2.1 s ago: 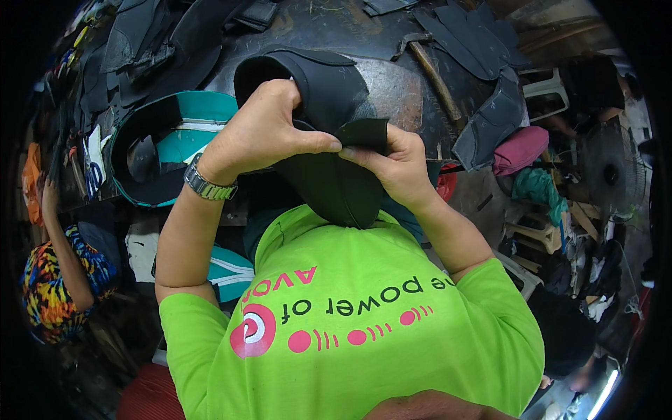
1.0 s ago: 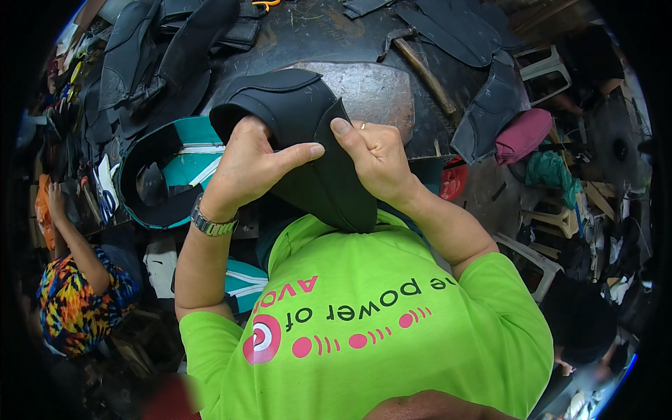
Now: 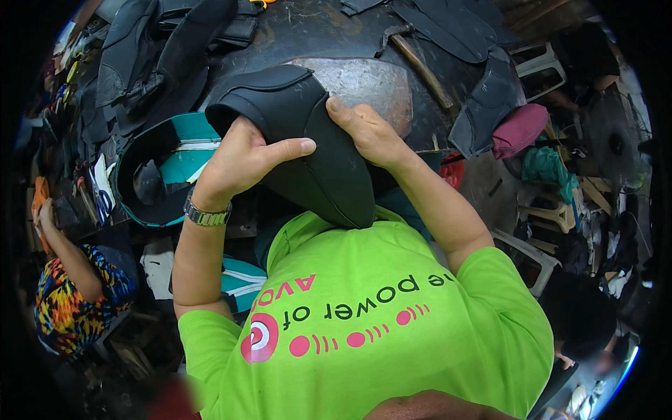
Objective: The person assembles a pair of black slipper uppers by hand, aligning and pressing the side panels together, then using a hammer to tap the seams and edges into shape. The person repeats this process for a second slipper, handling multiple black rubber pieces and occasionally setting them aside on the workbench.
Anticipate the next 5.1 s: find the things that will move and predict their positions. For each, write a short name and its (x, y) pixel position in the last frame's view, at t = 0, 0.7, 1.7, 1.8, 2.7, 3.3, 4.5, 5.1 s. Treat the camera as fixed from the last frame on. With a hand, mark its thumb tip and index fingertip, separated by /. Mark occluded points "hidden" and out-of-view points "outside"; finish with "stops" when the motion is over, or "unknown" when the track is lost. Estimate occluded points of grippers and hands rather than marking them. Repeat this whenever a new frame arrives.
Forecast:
black slipper upper with teal lining: (299, 134) (296, 135) (303, 147) (302, 147) (296, 148) (299, 151) (311, 139) (305, 142)
left hand: (313, 146)/(308, 110) (304, 138)/(302, 111) (289, 154)/(271, 150) (285, 150)/(269, 148) (280, 134)/(264, 137) (286, 157)/(278, 148) (294, 147)/(289, 135) (313, 151)/(311, 144)
right hand: (329, 95)/(308, 134) (308, 96)/(323, 127) (305, 126)/(300, 130) (303, 144)/(299, 131) (305, 151)/(298, 129) (318, 168)/(301, 135) (351, 98)/(336, 90) (351, 114)/(347, 99)

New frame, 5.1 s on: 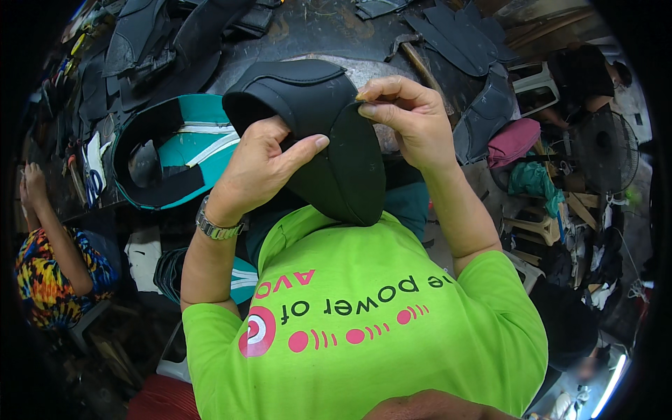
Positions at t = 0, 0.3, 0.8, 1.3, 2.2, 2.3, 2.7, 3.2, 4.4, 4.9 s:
black slipper upper with teal lining: (317, 131) (313, 134) (316, 133) (295, 84) (305, 98) (305, 98) (307, 96) (313, 85) (327, 80) (326, 83)
wooden-handled hammer: (420, 66) (420, 66) (420, 66) (420, 66) (425, 41) (404, 57) (359, 104) (333, 97) (379, 86) (389, 103)
left hand: (324, 142)/(321, 136) (322, 151)/(323, 139) (328, 156)/(318, 132) (296, 108)/(304, 97) (307, 160)/(310, 114) (307, 158)/(309, 116) (245, 159)/(227, 128) (245, 101)/(256, 84) (273, 60)/(283, 50) (274, 73)/(282, 61)
right hand: (365, 109)/(362, 94) (361, 110)/(357, 90) (359, 101)/(343, 91) (343, 125)/(339, 114) (428, 62)/(429, 40) (398, 85)/(403, 48) (359, 124)/(354, 95) (339, 122)/(330, 92) (382, 100)/(383, 74) (370, 130)/(368, 100)

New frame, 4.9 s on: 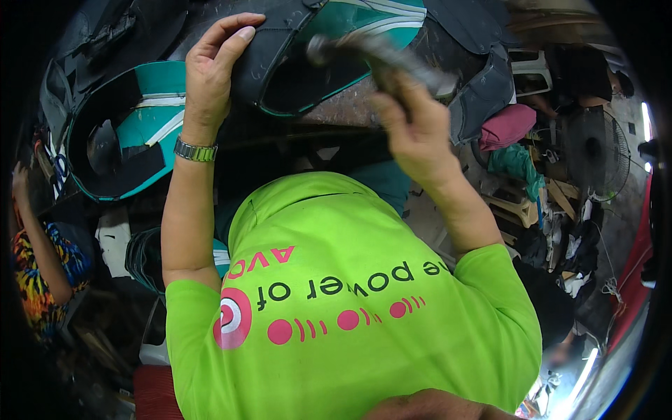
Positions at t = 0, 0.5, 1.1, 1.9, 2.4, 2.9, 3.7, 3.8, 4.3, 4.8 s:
black slipper upper with teal lining: (310, 44) (322, 46) (318, 41) (314, 50) (313, 51) (317, 57) (328, 50) (329, 53) (325, 43) (314, 43)
wooden-handled hammer: (386, 73) (366, 102) (355, 103) (382, 45) (395, 23) (335, 44) (354, 91) (354, 89) (406, 138) (448, 81)
left hand: (247, 32)/(259, 19) (251, 36)/(262, 22) (257, 29)/(268, 20) (276, 52)/(260, 16) (267, 36)/(263, 10) (264, 34)/(261, 18) (286, 48)/(278, 9) (283, 50)/(278, 10) (270, 40)/(260, 13) (246, 23)/(256, 17)
right hand: (359, 102)/(359, 67) (371, 133)/(367, 93) (360, 126)/(355, 93) (397, 72)/(397, 40) (385, 64)/(380, 27) (339, 81)/(335, 43) (361, 112)/(358, 82) (360, 119)/(355, 87) (416, 148)/(412, 125) (351, 113)/(347, 59)

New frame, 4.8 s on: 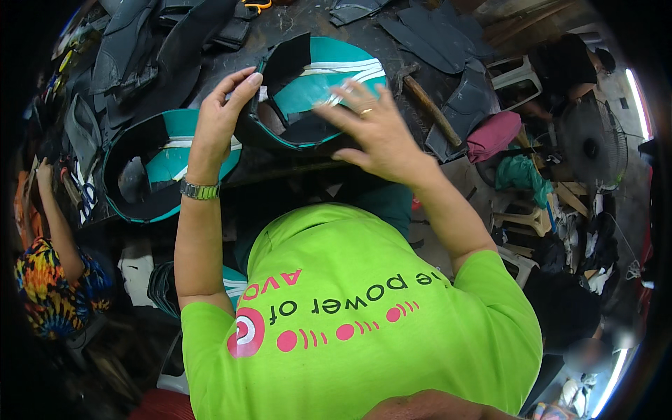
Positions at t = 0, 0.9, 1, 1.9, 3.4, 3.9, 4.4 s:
black slipper upper with teal lining: (307, 89) (325, 114) (325, 117) (321, 128) (153, 206) (224, 310) (215, 306)
black slipper upper with teal lining: (163, 164) (163, 164) (163, 164) (163, 164) (160, 206) (217, 309) (208, 305)
left hand: (251, 77)/(258, 71) (297, 122)/(288, 101) (297, 124)/(286, 103) (272, 126)/(280, 114) (173, 235)/(134, 228) (206, 307)/(204, 302) (196, 308)/(189, 314)
right hand: (346, 145)/(334, 100) (363, 108)/(358, 88) (362, 110)/(358, 91) (374, 102)/(348, 98) (184, 237)/(156, 221) (235, 301)/(215, 294) (261, 291)/(250, 281)

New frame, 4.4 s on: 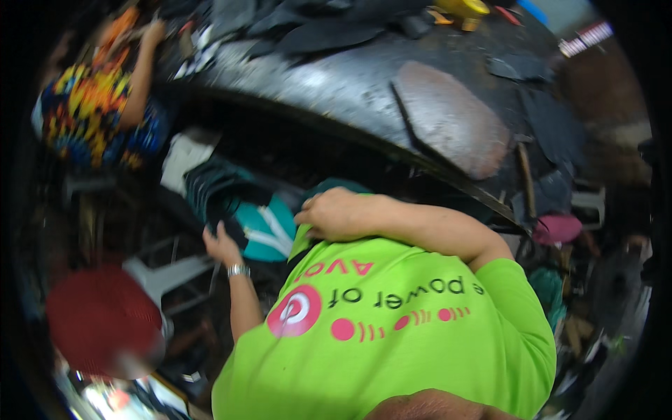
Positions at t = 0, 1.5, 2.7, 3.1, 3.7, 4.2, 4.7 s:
black stitched side panel piece: (520, 68) (520, 68) (494, 49) (479, 89) (448, 92) (441, 96) (432, 97)
left hand: (220, 222)/(208, 223) (428, 120)/(433, 116) (428, 120)/(434, 116) (436, 97)/(436, 63) (421, 118)/(437, 71) (418, 122)/(428, 58) (412, 123)/(419, 59)
right hand: (312, 237)/(306, 223) (452, 115)/(458, 112) (509, 53)/(515, 54) (457, 109)/(470, 85) (443, 126)/(436, 106) (447, 122)/(442, 107) (447, 130)/(445, 109)

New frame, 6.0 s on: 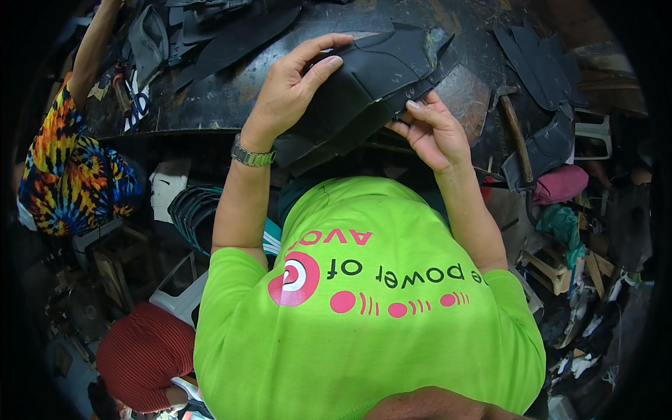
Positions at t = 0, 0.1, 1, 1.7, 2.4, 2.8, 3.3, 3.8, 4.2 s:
black stitched side panel piece: (362, 89) (363, 87) (345, 80) (343, 64) (349, 68) (347, 69) (344, 72) (383, 69) (378, 76)
flat black rubber toe pieces: (528, 68) (528, 68) (528, 68) (528, 68) (541, 57) (470, 18) outside outside outside
left hand: (337, 62)/(346, 41) (333, 60)/(342, 39) (300, 76)/(297, 39) (331, 127)/(325, 50) (339, 115)/(343, 62) (339, 111)/(339, 62) (340, 110)/(338, 63) (371, 101)/(383, 49) (445, 31)/(444, 11)
right hand: (412, 104)/(406, 77) (412, 104)/(405, 77) (397, 109)/(397, 80) (504, 54)/(510, 46) (568, 52)/(568, 48) (473, 22)/(475, 18) (497, 1)/outside outside outside

